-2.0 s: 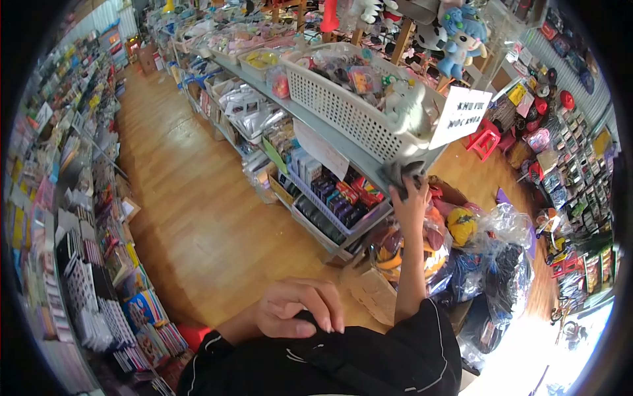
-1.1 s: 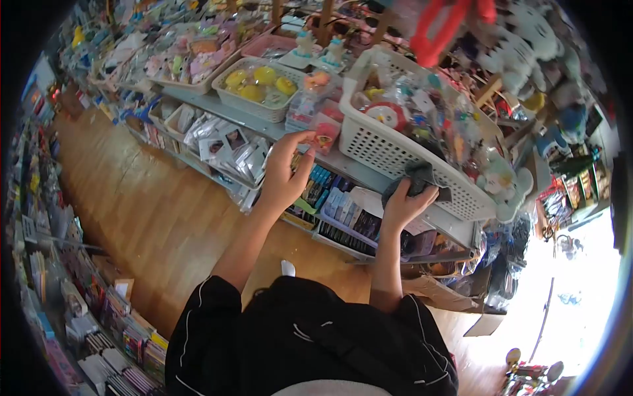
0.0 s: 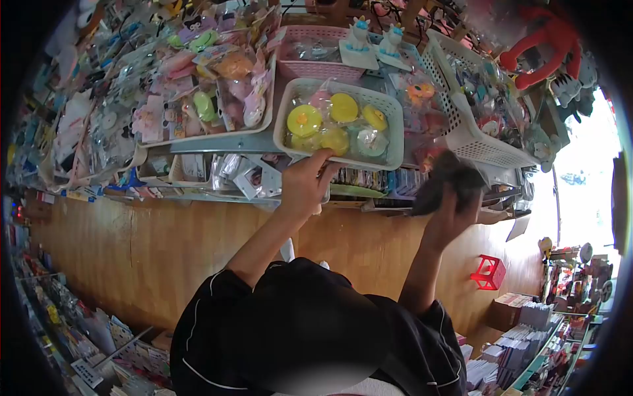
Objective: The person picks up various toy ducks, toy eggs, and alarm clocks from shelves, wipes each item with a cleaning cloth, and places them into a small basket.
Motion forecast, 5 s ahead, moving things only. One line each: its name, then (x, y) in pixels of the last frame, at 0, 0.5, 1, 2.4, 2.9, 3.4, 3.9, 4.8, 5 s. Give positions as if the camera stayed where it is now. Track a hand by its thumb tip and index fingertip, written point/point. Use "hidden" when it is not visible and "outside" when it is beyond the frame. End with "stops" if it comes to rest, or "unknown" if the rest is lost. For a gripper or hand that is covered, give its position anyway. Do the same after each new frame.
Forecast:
dark grey cleaning cloth: (448, 182) (346, 188) (509, 308) (490, 369) (498, 352) (493, 356) (493, 355) (487, 366) (476, 370)
small white plastic basket: (339, 126) (349, 164) (454, 282) (517, 353) (509, 364) (505, 364) (498, 365) (512, 364) (503, 362)
wrapped round pink toy: (318, 100) (417, 201) (464, 268) hidden hidden hidden hidden hidden hidden
wrapped mint green toy: (371, 144) (441, 249) (467, 302) (514, 359) hidden hidden hidden hidden hidden
left hand: (338, 163)/(330, 155) (341, 219)/(337, 214) (443, 305)/(448, 303) (517, 349)/(519, 347) (509, 365)/(507, 364) (508, 364)/(505, 365) (503, 361)/(502, 362) (515, 358)/(515, 358) (510, 356)/(510, 355)
right hand: (453, 181)/(468, 168) (373, 221)/(363, 201) (512, 313)/(515, 299) (490, 374)/(490, 371) (497, 359)/(495, 357) (492, 362)/(490, 359) (492, 361)/(490, 359) (485, 373)/(483, 373) (476, 376)/(472, 377)

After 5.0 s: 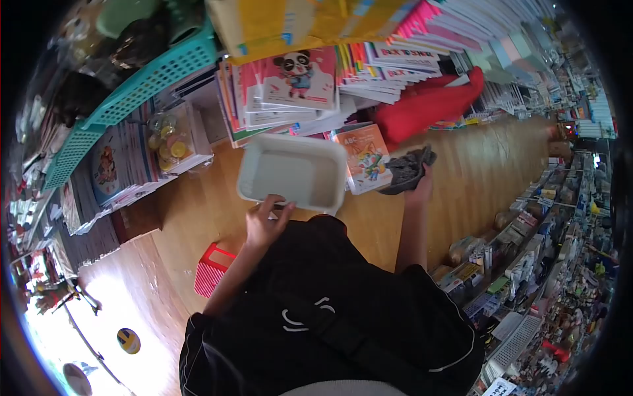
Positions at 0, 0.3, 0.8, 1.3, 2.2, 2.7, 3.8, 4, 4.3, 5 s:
dark grey cleaning cloth: (408, 170) (429, 170) (376, 162) (381, 159) (372, 193) (371, 189) (294, 65) (282, 73) (274, 73) (274, 73)
small white plastic basket: (293, 174) (373, 167) (397, 164) (392, 142) (385, 167) (377, 167) (203, 231) (176, 243) (168, 229) (167, 223)
left hand: (291, 201)/(280, 199) (360, 185)/(354, 179) (379, 170)/(374, 161) (370, 148)/(354, 120) (378, 167)/(358, 152) (371, 170)/(350, 162) (189, 245)/(196, 241) (166, 259)/(171, 253) (157, 245)/(162, 239) (155, 236)/(162, 233)
right hand: (425, 162)/(418, 155) (445, 164)/(439, 158) (384, 177)/(377, 168) (387, 182)/(382, 176) (394, 201)/(383, 199) (383, 197)/(376, 191) (281, 62)/(291, 40) (243, 64)/(259, 44) (172, 158)/(164, 155) (181, 152)/(177, 137)

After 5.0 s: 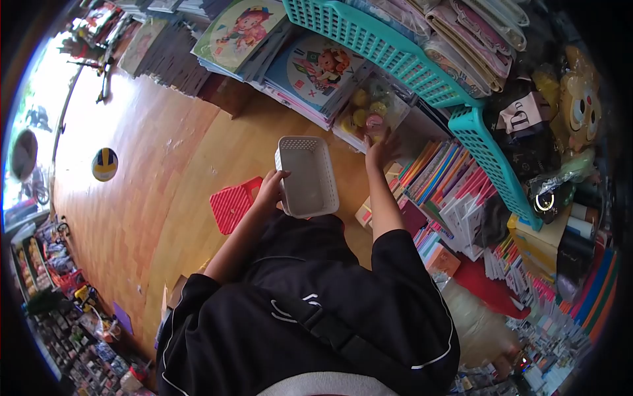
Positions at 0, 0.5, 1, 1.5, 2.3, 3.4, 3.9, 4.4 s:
wrapped round yellow toy: hidden (339, 164) (300, 149) (300, 152) (282, 147) (289, 144) (307, 144) (298, 140)
wrapped round yellow duck toy: hidden hidden hidden hidden (362, 117) (342, 134) (302, 154) (296, 150)
left hand: (285, 173)/(287, 173) (287, 172)/(294, 167) (280, 173)/(291, 168) (278, 178)/(290, 175) (265, 169)/(282, 171) (275, 167)/(285, 168) (287, 171)/(297, 173) (280, 166)/(296, 173)
right hand: (370, 136)/(385, 127) (351, 158)/(350, 159) (312, 158)/(320, 147) (306, 160)/(322, 148) (362, 126)/(375, 115) (353, 139)/(357, 128) (310, 154)/(320, 140) (310, 150)/(323, 133)

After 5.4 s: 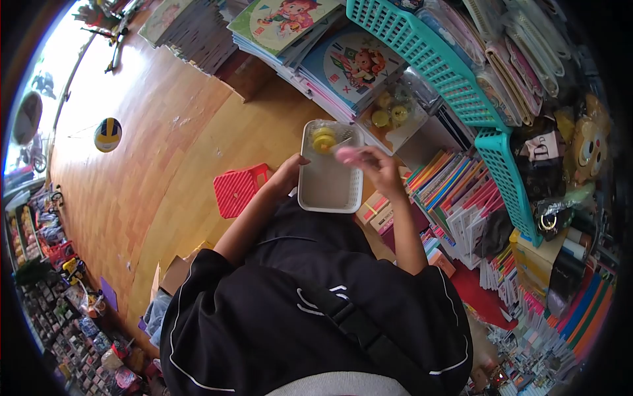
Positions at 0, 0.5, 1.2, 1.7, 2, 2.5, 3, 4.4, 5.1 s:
small white plastic basket: (330, 166) (328, 172) (332, 172) (333, 167) (333, 165) (317, 161) (328, 175) (430, 325) (421, 320)
wrapped round yellow toy: (322, 134) (322, 136) (328, 134) (329, 132) (326, 134) (303, 133) (329, 144) (450, 309) (440, 303)
wrapped round yellow duck toy: (323, 143) (323, 144) (328, 140) (327, 138) (327, 142) (307, 141) (329, 152) (448, 316) (442, 311)
wrapped round pink toy: (348, 155) (321, 158) (328, 156) (324, 151) (327, 152) (305, 153) (323, 162) (439, 330) (431, 324)
wrapped round yellow duck toy: (380, 118) (380, 118) (380, 118) (380, 118) (380, 118) (382, 143) (384, 171) (429, 329) (421, 325)
left hand: (306, 158)/(321, 165) (304, 165)/(317, 168) (307, 165)/(317, 165) (309, 159)/(325, 164) (308, 158)/(323, 158) (291, 161)/(308, 163) (304, 162)/(317, 170) (428, 315)/(425, 310) (418, 309)/(417, 308)
right hand: (359, 160)/(358, 153) (329, 156)/(337, 149) (336, 165)/(340, 161) (335, 159)/(338, 156) (375, 139)/(380, 138) (370, 118)/(380, 103) (398, 171)/(387, 163) (427, 336)/(436, 330) (419, 327)/(433, 326)

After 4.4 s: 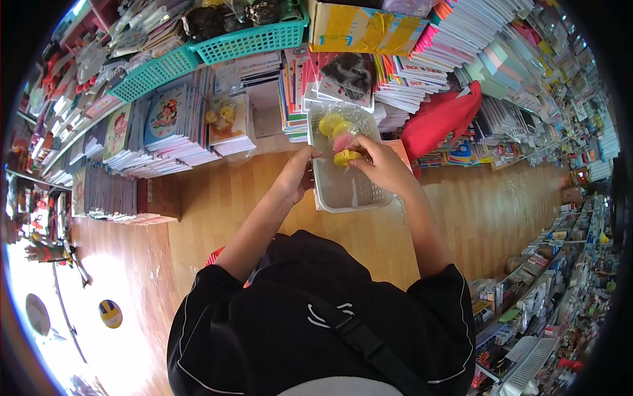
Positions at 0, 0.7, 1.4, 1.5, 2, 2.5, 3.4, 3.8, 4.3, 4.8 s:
small white plastic basket: (349, 158) (341, 167) (331, 178) (330, 180) (319, 178) (250, 167) (203, 155) (257, 171) (354, 157) (338, 145)
wrapped round yellow toy: (330, 124) (323, 135) (311, 148) (310, 150) (296, 152) (228, 149) (195, 136) (255, 139) (346, 115) (326, 106)
wrapped round yellow duck toy: (343, 131) (338, 138) (318, 153) (317, 155) (302, 159) (234, 154) (197, 140) (258, 146) (349, 125) (334, 113)
wrapped round pink toy: (343, 144) (334, 151) (321, 164) (319, 164) (306, 167) (241, 159) (199, 148) (256, 157) (349, 139) (340, 129)
wrapped round yellow duck toy: (345, 157) (331, 165) (315, 178) (314, 180) (303, 183) (237, 173) (193, 158) (245, 167) (334, 152) (328, 136)
wrapped round yellow toy: hidden hidden hidden hidden hidden hidden (229, 109) (315, 125) (404, 127) (323, 151)
left hand: (317, 150)/(324, 155) (310, 159)/(324, 166) (304, 174)/(313, 179) (303, 175)/(312, 179) (290, 175)/(306, 180) (222, 167)/(242, 167) (182, 155)/(199, 151) (231, 160)/(248, 161) (321, 134)/(337, 141) (304, 125)/(317, 136)
right hand: (352, 163)/(350, 149) (334, 169)/(333, 149) (316, 174)/(333, 145) (316, 175)/(332, 147) (304, 176)/(323, 147) (261, 113)/(269, 108) (227, 110)/(236, 101) (337, 126)/(322, 118) (412, 129)/(409, 118) (329, 152)/(339, 136)

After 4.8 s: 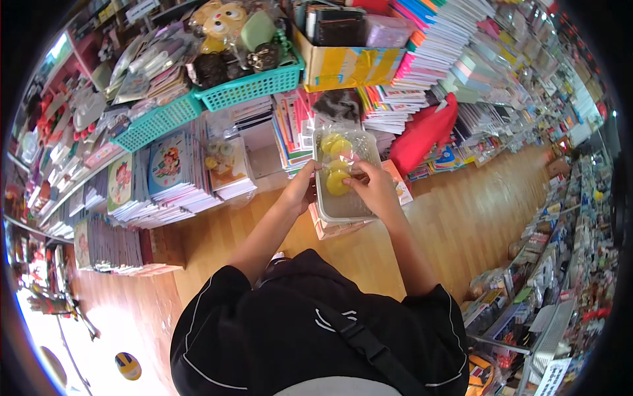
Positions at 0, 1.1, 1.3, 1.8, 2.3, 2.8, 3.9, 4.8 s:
small white plastic basket: (348, 176) (290, 187) (284, 188) (289, 186) (261, 197) (276, 192) (472, 254) (394, 288)
wrapped round yellow toy: (332, 143) (285, 164) (279, 167) (282, 163) (245, 175) (274, 162) (483, 235) (408, 275)
wrapped round yellow duck toy: (340, 148) (291, 168) (287, 170) (288, 167) (254, 177) (280, 169) (484, 243) (406, 281)
wrapped round pink toy: (348, 161) (297, 177) (291, 178) (294, 174) (264, 183) (284, 182) (480, 253) (404, 288)
wrapped round yellow duck toy: (338, 169) (286, 184) (280, 184) (283, 182) (254, 195) (270, 185) (473, 249) (396, 285)
wrapped round yellow toy: (338, 183) (283, 194) (278, 195) (281, 193) (256, 207) (265, 198) (466, 253) (389, 288)
wrapped mint green toy: hidden hidden hidden hidden (105, 140) outside (390, 182) (331, 274)
left hand: (318, 163)/(327, 170) (226, 156)/(222, 146) (225, 154)/(220, 147) (226, 149)/(220, 143) (118, 135)/(94, 134) outside (393, 189)/(391, 179) (332, 279)/(333, 272)
right hand: (344, 183)/(350, 168) (304, 203)/(308, 191) (298, 206)/(301, 189) (304, 202)/(307, 188) (287, 211)/(283, 192) (289, 220)/(299, 200) (468, 274)/(474, 268) (387, 303)/(395, 301)

